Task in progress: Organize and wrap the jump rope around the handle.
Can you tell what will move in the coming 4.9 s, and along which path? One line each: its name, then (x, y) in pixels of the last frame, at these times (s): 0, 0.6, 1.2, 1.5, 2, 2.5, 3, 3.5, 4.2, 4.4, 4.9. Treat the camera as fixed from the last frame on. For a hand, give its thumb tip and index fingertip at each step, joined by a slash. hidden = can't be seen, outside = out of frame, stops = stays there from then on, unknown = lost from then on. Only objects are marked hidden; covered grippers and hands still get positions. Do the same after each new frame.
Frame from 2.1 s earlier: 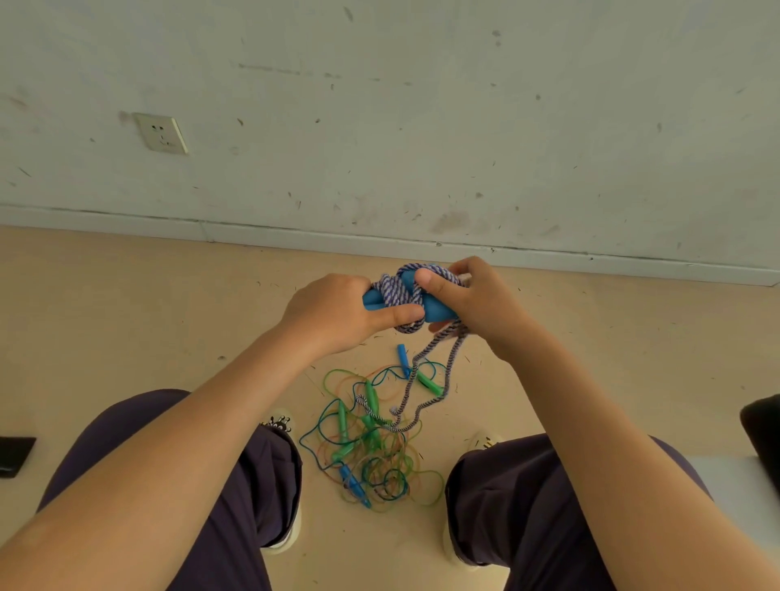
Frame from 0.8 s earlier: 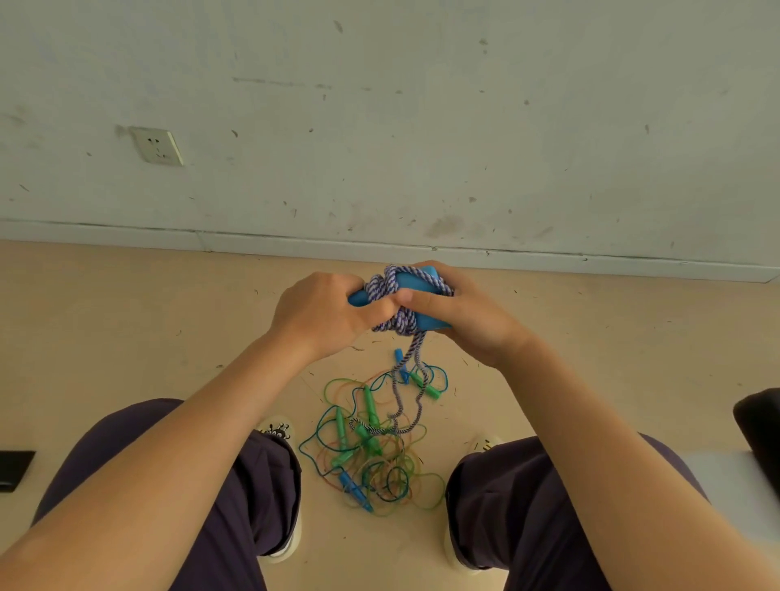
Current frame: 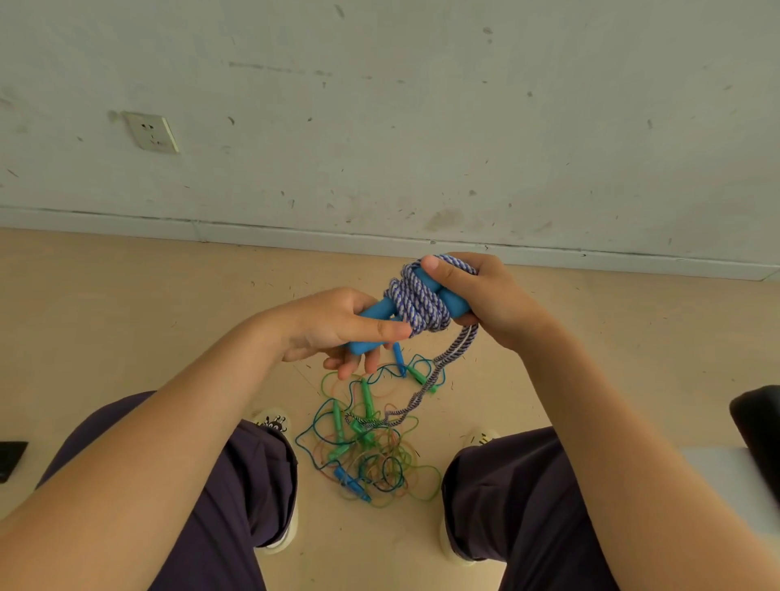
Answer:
purple-and-white braided jump rope with blue handles: (418, 300) (412, 256) (385, 246) (387, 281) (406, 363) (412, 347) (401, 259) (380, 275) (400, 354) (404, 338) (400, 250)
left hand: (412, 329)/(391, 339) (410, 284)/(395, 308) (386, 267)/(373, 292) (386, 301)/(363, 318) (389, 377)/(360, 387) (395, 370)/(368, 376) (399, 280)/(382, 304) (376, 297)/(356, 311) (383, 370)/(357, 379) (386, 355)/(362, 365) (397, 278)/(385, 302)
right hand: (421, 258)/(432, 291) (399, 268)/(413, 290) (423, 285)/(432, 306) (418, 291)/(433, 311) (384, 330)/(419, 315) (397, 292)/(412, 301) (383, 286)/(384, 293) (414, 275)/(418, 295) (389, 315)/(427, 290) (397, 288)/(427, 294) (404, 251)/(391, 278)

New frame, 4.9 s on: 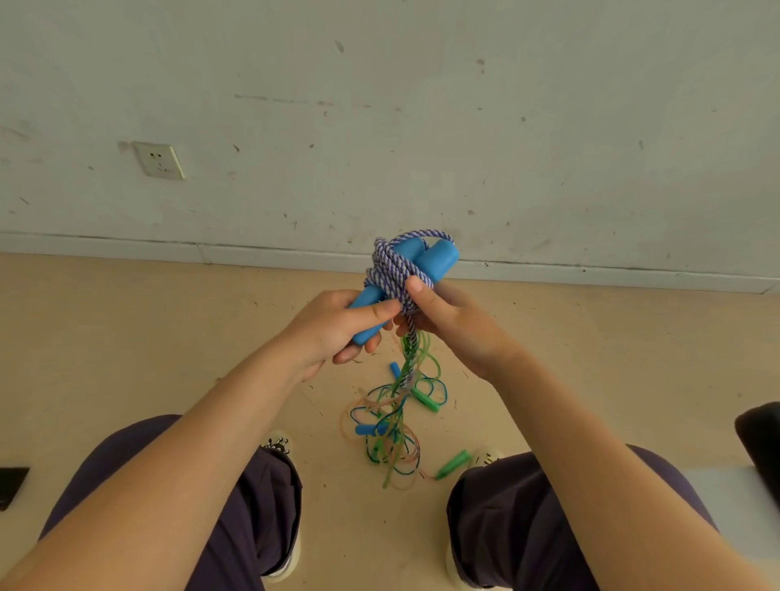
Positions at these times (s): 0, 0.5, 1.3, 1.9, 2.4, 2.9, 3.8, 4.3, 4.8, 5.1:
purple-and-white braided jump rope with blue handles: (400, 274) (392, 269) (359, 259) (355, 256) (345, 251) (372, 262) (387, 267) (388, 269) (390, 292) (417, 309)
tangle of green-handled jump ropes: (400, 420) (414, 425) (396, 447) (400, 443) (399, 440) (398, 443) stops
left hand: (397, 301)/(385, 325) (391, 297)/(397, 314) (367, 286)/(362, 299) (362, 285)/(358, 297) (356, 280)/(350, 296) (379, 292)/(371, 306) (387, 298)/(388, 304) (381, 297)/(376, 310) (386, 320)/(373, 325) (408, 341)/(388, 346)
right hand: (403, 276)/(391, 301) (397, 314)/(404, 326) (402, 336)/(413, 318) (408, 327)/(412, 339) (430, 302)/(429, 314) (399, 325)/(401, 330) (388, 315)/(398, 305) (446, 275)/(449, 305) (419, 305)/(437, 318) (424, 283)/(430, 302)

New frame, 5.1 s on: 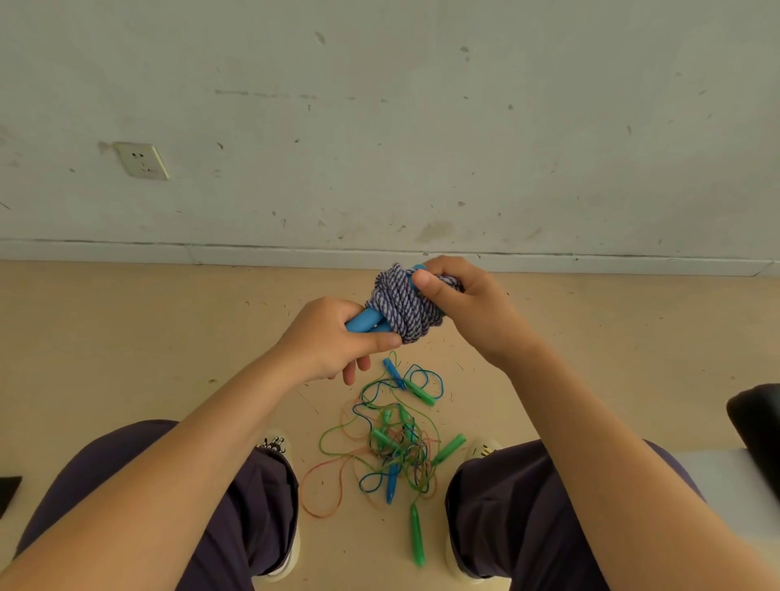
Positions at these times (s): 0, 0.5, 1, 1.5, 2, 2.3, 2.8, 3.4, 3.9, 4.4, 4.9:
purple-and-white braided jump rope with blue handles: (405, 303) (387, 316) (346, 302) (351, 312) (380, 328) (367, 316) (365, 310) (369, 312) (369, 322) (374, 334) (375, 349)
left hand: (397, 336)/(376, 341) (405, 317)/(408, 327) (376, 304)/(357, 289) (379, 324)/(359, 295) (412, 342)/(392, 302) (395, 317)/(375, 293) (393, 307)/(371, 284) (401, 320)/(377, 285) (399, 333)/(382, 288) (402, 349)/(390, 297) (394, 365)/(386, 334)
right hand: (410, 277)/(418, 296) (397, 271)/(394, 289) (394, 297)/(423, 323) (396, 308)/(403, 319) (403, 278)/(388, 282) (417, 261)/(390, 284) (409, 276)/(418, 284) (406, 281)/(417, 283) (407, 292)/(410, 270) (405, 321)/(411, 307) (412, 271)/(411, 286)

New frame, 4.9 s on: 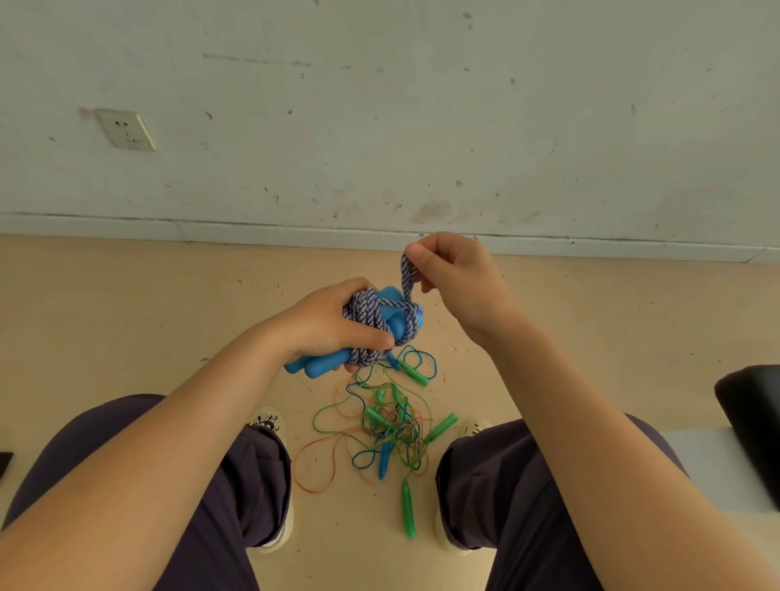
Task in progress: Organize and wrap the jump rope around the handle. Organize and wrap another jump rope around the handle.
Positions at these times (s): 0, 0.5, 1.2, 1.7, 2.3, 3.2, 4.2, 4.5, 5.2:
purple-and-white braided jump rope with blue handles: (369, 325) (367, 313) (377, 304) (364, 328) (354, 335) (304, 273) (327, 287) (328, 299) (328, 299)
thin orange jump rope with blue handles: (385, 418) (385, 418) (385, 418) (385, 418) (385, 418) (385, 418) (385, 418) (385, 418) (407, 292)
tangle of green-handled jump ropes: (383, 420) (383, 420) (383, 420) (383, 420) (383, 420) (383, 420) (383, 420) (383, 420) (388, 369)
left hand: (388, 342)/(381, 311) (388, 318)/(384, 301) (400, 315)/(397, 295) (400, 322)/(386, 304) (399, 324)/(358, 322) (355, 289)/(324, 286) (336, 309)/(316, 304) (382, 366)/(373, 362) (392, 292)/(390, 294)
right hand: (408, 247)/(406, 261) (396, 266)/(400, 276) (388, 286)/(400, 272) (396, 269)/(399, 285) (407, 260)/(403, 277) (369, 223)/(377, 229) (386, 323)/(387, 321) (393, 369)/(404, 356) (407, 303)/(410, 306)

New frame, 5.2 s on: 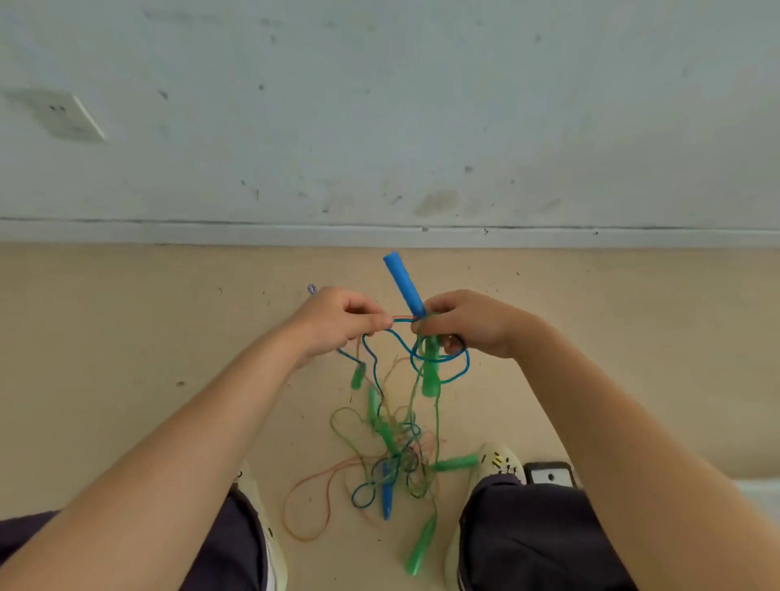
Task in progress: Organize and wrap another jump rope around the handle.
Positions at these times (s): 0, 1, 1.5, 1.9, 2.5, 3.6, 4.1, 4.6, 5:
thin orange jump rope with blue handles: (412, 314) (466, 277) (448, 313) (380, 384) (297, 339) (341, 360) (315, 343) (366, 375) (311, 340)
tangle of green-handled jump ropes: (390, 433) outside outside hidden hidden hidden hidden hidden hidden
left hand: (393, 321)/(390, 324) (354, 328)/(370, 329) (335, 339)/(343, 327) (417, 385)/(409, 402) (297, 280)/(313, 287) (394, 398)/(389, 378) (354, 312)/(364, 322) (395, 412)/(389, 405) (326, 277)/(340, 288)
right hand: (413, 333)/(417, 336) (437, 295)/(422, 300) (426, 297)/(405, 297) (387, 419)/(413, 431) (410, 366)/(405, 382) (398, 325)/(389, 333) (373, 418)/(364, 402) (462, 252)/(446, 264) (389, 393)/(353, 401)

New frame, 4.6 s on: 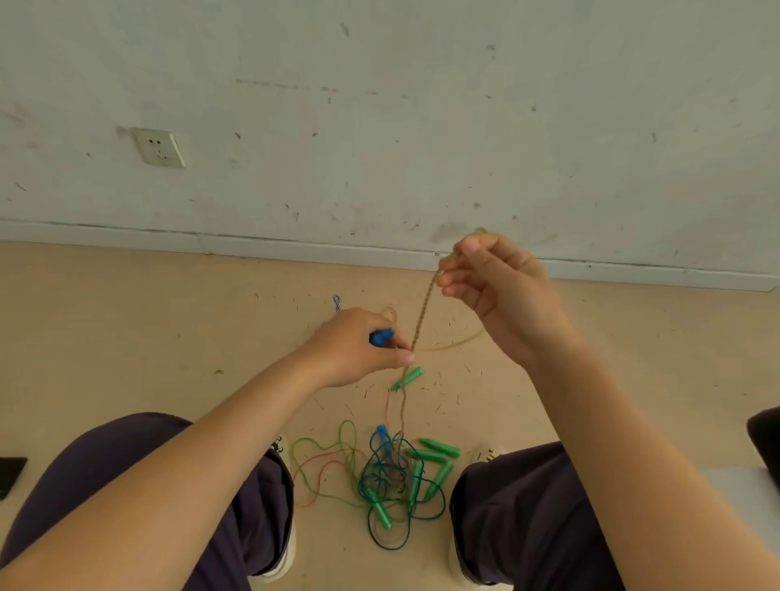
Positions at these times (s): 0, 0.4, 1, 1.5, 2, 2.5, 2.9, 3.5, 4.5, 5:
thin orange jump rope with blue handles: (396, 335) (361, 309) (378, 344) (371, 326) (364, 340) (347, 322) (358, 346) (359, 345) (361, 349) (352, 336)
tangle of green-handled jump ropes: (390, 478) (390, 478) (390, 478) (390, 478) (390, 478) (390, 478) (390, 478) (390, 478) (390, 478) (356, 434)
left hand: (416, 359)/(411, 356) (382, 259)/(389, 267) (412, 349)/(415, 353) (403, 301)/(411, 315) (403, 315)/(392, 337) (378, 293)/(366, 316) (409, 320)/(392, 340) (392, 327)/(388, 344) (395, 327)/(390, 351) (388, 299)/(379, 324)
right hand: (464, 246)/(455, 253) (412, 344)/(389, 347) (459, 254)/(443, 258) (464, 272)/(456, 287) (398, 329)/(404, 319) (463, 265)/(466, 275) (391, 344)/(402, 330) (439, 296)/(436, 288) (404, 334)/(420, 329) (431, 299)/(438, 304)

